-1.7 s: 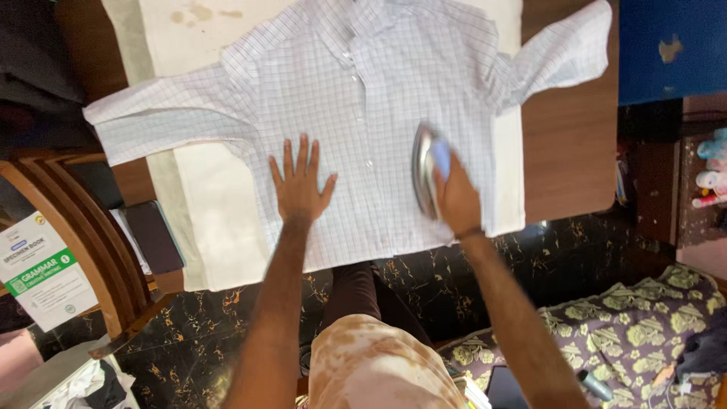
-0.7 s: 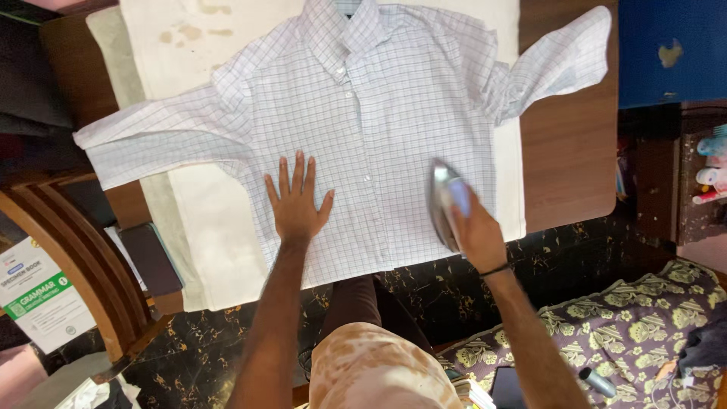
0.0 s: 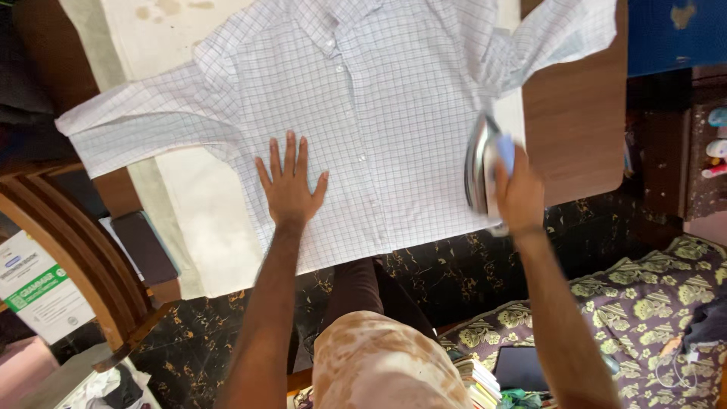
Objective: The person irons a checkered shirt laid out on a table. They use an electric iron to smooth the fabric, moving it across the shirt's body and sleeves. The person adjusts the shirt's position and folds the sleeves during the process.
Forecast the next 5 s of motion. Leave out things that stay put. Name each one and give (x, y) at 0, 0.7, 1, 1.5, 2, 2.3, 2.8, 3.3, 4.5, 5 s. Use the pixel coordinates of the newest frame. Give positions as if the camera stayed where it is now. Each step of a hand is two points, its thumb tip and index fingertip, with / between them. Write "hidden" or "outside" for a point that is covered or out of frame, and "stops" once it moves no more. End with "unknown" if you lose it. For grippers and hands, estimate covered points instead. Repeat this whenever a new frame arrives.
electric iron with blue handle: (488, 168) (435, 63) (403, 102) (394, 115) (428, 88) (414, 92) (400, 115) (378, 94) (404, 209) (413, 204)
right hand: (500, 162)/(511, 144) (442, 42)/(456, 25) (405, 90)/(415, 65) (396, 100)/(411, 74) (430, 61)/(447, 43) (423, 69)/(438, 46) (405, 99)/(419, 73) (381, 75)/(391, 51) (397, 212)/(412, 184) (415, 207)/(435, 182)

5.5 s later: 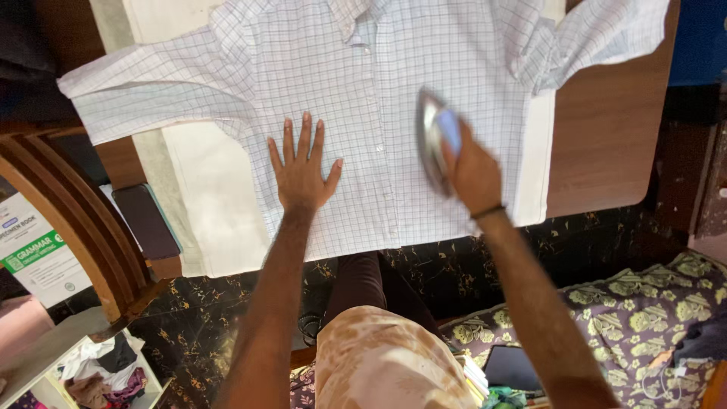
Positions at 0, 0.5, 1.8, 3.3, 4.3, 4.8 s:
electric iron with blue handle: (438, 141) (472, 60) (445, 119) (425, 70) (462, 74) (469, 71)
left hand: (340, 159)/(319, 123) (339, 158)/(318, 123) (336, 161)/(316, 124) (402, 3)/outside (416, 20)/outside (422, 54)/(408, 11)
right hand: (449, 135)/(465, 109) (475, 49)/(495, 25) outside (428, 58)/(447, 35) (465, 63)/(490, 42) (476, 57)/(500, 37)

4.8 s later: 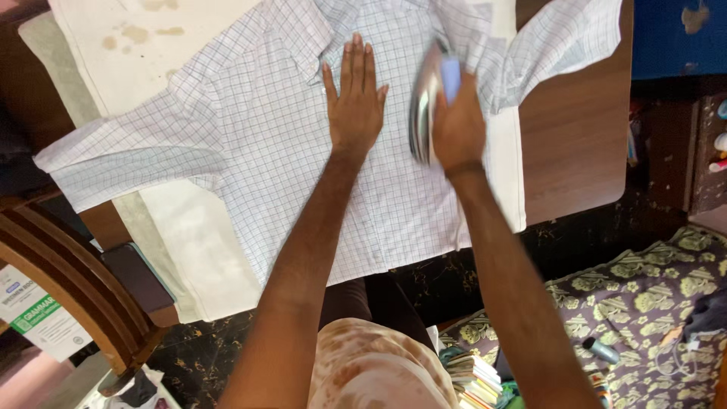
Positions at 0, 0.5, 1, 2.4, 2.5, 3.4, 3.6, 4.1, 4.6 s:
electric iron with blue handle: (435, 100) (447, 211) (473, 173) (390, 152) (406, 209) (490, 220) (462, 207) (422, 214) (411, 115)
left hand: (387, 84)/(366, 45) (386, 85)/(367, 44) (401, 168)/(390, 132) (348, 186)/(337, 154) (344, 185)/(335, 154) (342, 185)/(335, 155) (343, 187)/(336, 158) (361, 201)/(332, 159) (360, 205)/(327, 160)
right hand: (438, 89)/(459, 66) (454, 215)/(471, 199) (469, 181)/(495, 160) (390, 166)/(400, 130) (398, 221)/(408, 189) (487, 219)/(503, 204) (472, 208)/(486, 188) (425, 214)/(440, 193) (415, 96)/(432, 76)

